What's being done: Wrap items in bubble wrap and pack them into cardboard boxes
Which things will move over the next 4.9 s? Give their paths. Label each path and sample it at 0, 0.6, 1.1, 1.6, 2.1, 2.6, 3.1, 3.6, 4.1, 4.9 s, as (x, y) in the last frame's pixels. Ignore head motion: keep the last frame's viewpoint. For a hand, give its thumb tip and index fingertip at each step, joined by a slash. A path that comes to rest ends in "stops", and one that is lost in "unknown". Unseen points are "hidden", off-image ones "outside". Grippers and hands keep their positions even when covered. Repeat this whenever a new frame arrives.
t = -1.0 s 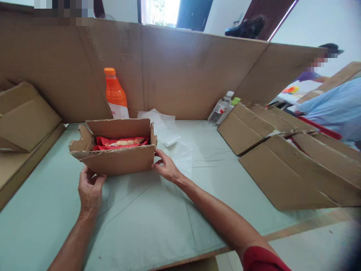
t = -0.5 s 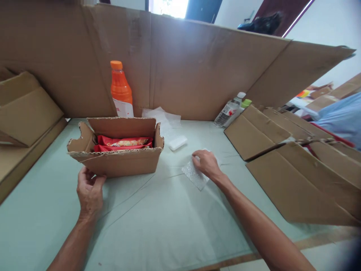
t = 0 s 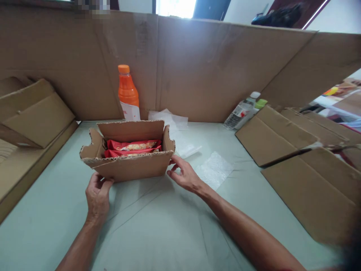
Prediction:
open cardboard box with red snack packets: (131, 154) (128, 154) (130, 155) (131, 169) stops
long bubble wrap strip: (184, 145) (182, 147) (184, 150) (182, 190) (177, 225) (181, 224) (185, 249) (181, 263) outside outside
left hand: (112, 177)/(108, 173) (112, 178)/(107, 173) (113, 177)/(107, 171) (104, 187)/(92, 173) (161, 245)/(162, 217) (164, 239)/(162, 214) (162, 248)/(165, 227) (163, 258)/(168, 235) (160, 264)/(166, 238) (164, 259)/(150, 218)
right hand: (170, 172)/(162, 157) (195, 154)/(183, 146) (194, 151)/(191, 151) (183, 211)/(179, 212) (183, 237)/(178, 229) (183, 250)/(174, 241) (190, 268)/(184, 252) (194, 266)/(189, 246) (188, 260)/(180, 244) (181, 268)/(176, 243)

